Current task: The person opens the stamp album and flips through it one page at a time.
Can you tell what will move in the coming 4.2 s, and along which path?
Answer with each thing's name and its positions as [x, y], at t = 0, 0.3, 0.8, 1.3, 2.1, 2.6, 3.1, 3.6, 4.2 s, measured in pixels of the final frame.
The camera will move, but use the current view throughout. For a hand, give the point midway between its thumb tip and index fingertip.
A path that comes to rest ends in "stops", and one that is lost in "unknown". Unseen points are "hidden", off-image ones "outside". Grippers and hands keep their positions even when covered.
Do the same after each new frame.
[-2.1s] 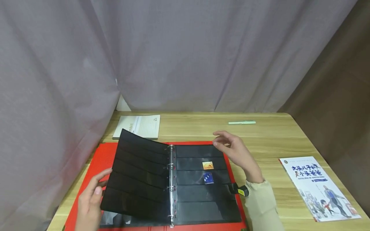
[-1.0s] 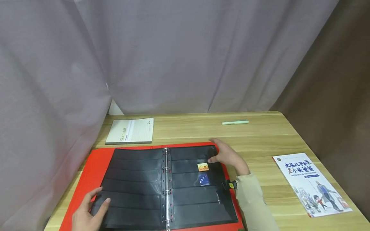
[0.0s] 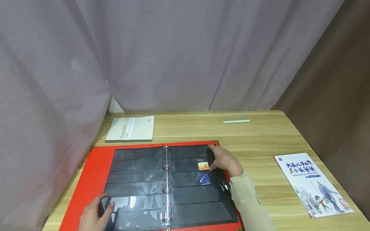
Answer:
left hand: [118, 197] [120, 193] [138, 180] [148, 182] [150, 188] [150, 188] unknown
right hand: [215, 157] [216, 158] [215, 159] [215, 158] [214, 158] [214, 158] [214, 156] [216, 154] [229, 159]

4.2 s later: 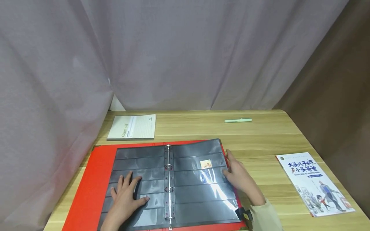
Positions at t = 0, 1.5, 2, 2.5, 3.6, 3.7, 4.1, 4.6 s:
black album page with orange and dark blue stamps: [203, 182] [203, 179] [202, 177] [198, 175] [186, 173] [185, 173] [179, 172] [176, 172]
right hand: [232, 159] [231, 161] [229, 157] [222, 153] [199, 147] [198, 146] [191, 144] [184, 141]

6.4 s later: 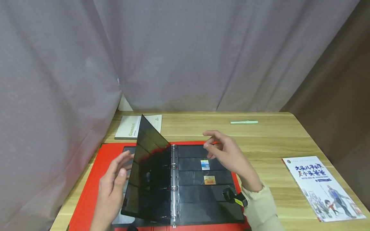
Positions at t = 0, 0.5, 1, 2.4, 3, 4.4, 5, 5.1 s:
black album page with orange and dark blue stamps: [150, 173] [142, 177] [141, 179] [142, 183] stops
left hand: [136, 158] [122, 167] [122, 173] [127, 183] [128, 183] [157, 181] stops
right hand: [209, 141] [215, 142] [218, 141] [220, 148] [220, 151] [219, 158] stops

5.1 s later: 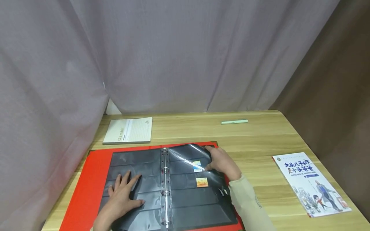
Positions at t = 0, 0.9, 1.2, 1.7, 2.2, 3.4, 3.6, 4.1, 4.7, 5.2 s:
black album page with light blue and orange stamps: [199, 185] [198, 184] [199, 183] [199, 183] [200, 181] [196, 177] [194, 177] [186, 176] [182, 175] [176, 175]
right hand: [210, 157] [221, 156] [225, 158] [228, 166] [230, 164] [220, 154] [215, 153] [203, 150] [196, 146] [188, 143]

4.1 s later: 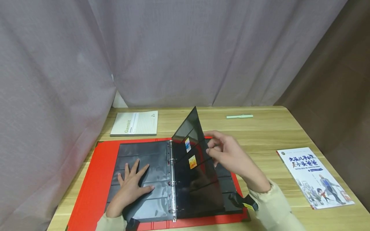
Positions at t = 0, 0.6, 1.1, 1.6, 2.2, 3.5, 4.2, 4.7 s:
black album page with light blue and orange stamps: [194, 167] [190, 166] [185, 165] [181, 166] [173, 168] [165, 168] [153, 169] [146, 172]
right hand: [211, 142] [204, 138] [196, 135] [187, 138] [177, 145] [210, 136] [218, 135] [218, 137]

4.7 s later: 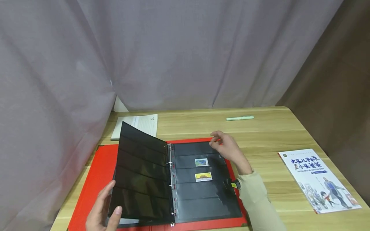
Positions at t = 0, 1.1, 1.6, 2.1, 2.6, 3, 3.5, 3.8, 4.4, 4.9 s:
black album page with light blue and orange stamps: [142, 176] [137, 181] [137, 183] [140, 183] stops
left hand: [125, 193] [111, 194] [111, 195] [115, 197] [126, 177] [148, 167] [154, 173] [155, 176] [154, 179] [154, 180]
right hand: [217, 139] [214, 152] [215, 154] [216, 155] [216, 156] [215, 155] [215, 157] [215, 159] [215, 152] [225, 153]

